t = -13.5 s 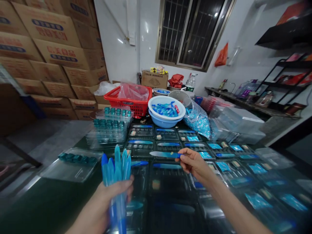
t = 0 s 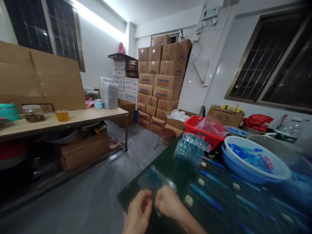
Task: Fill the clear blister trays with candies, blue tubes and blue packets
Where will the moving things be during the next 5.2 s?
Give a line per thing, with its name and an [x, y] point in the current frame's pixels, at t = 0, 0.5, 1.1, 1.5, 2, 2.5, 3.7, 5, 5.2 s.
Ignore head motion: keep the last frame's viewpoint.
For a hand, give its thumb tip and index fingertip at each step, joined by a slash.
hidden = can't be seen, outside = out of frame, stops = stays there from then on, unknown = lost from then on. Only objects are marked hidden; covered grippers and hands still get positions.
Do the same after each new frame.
clear blister lid with teal pieces: [158, 180] [156, 174] [156, 181] [161, 179] [165, 174] [141, 195] [147, 194] outside outside
right hand: [158, 201]/[156, 205] [158, 195]/[158, 200] [159, 200]/[155, 204] [161, 201]/[157, 205] [168, 194]/[163, 199] outside outside outside outside

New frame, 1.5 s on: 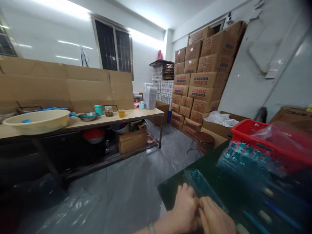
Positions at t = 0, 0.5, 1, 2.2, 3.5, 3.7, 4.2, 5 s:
clear blister lid with teal pieces: [201, 185] [207, 182] [185, 194] [190, 195] outside outside outside outside
left hand: [202, 220]/[197, 210] [209, 191]/[205, 187] [174, 192]/[194, 182] [179, 183]/[206, 183] outside outside outside outside
right hand: [205, 208]/[200, 211] [217, 206]/[210, 208] outside outside unknown

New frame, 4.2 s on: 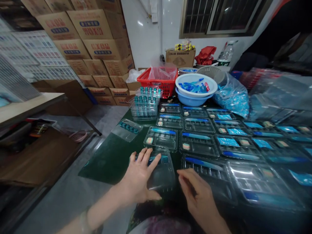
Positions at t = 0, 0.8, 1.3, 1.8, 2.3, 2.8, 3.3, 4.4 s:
clear blister lid with teal pieces: [158, 169] [146, 175] [100, 165] [106, 161] [106, 161] [106, 161] [106, 161] hidden
clear blister lid with teal pieces: [127, 129] [127, 129] [127, 129] [122, 128] [100, 149] [143, 131] [161, 148] [129, 158]
clear blister tray with tube and candy: [158, 173] [147, 178] [102, 167] [105, 164] [105, 164] [105, 164] [105, 164] hidden
clear blister tray with tube and candy: [161, 138] [161, 138] [161, 138] [161, 138] [161, 138] [161, 138] [161, 151] [129, 162]
left hand: [160, 201]/[162, 157] [141, 197]/[150, 157] [100, 162]/[102, 143] [101, 141]/[102, 138] [68, 148]/[95, 134] [139, 118]/[149, 112] [166, 170]/[177, 140] [133, 178]/[144, 140]
right hand: [183, 181]/[176, 174] [170, 177]/[165, 172] [125, 140]/[127, 141] [121, 138]/[119, 136] [115, 167]/[115, 165] [155, 168]/[153, 158] [172, 192]/[166, 186] [166, 183]/[159, 176]

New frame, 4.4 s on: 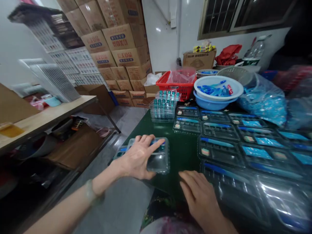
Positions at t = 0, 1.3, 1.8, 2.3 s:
clear blister lid with teal pieces: [150, 155] [134, 158] [132, 159] [135, 156]
clear blister tray with tube and candy: [150, 158] [134, 161] [133, 162] [136, 160]
left hand: [156, 173]/[166, 140] [135, 118]/[140, 119] [133, 161]/[136, 137] [132, 162]/[136, 145]
right hand: [186, 182]/[179, 175] [180, 176]/[176, 164] [155, 176]/[148, 170] [151, 180]/[144, 173]

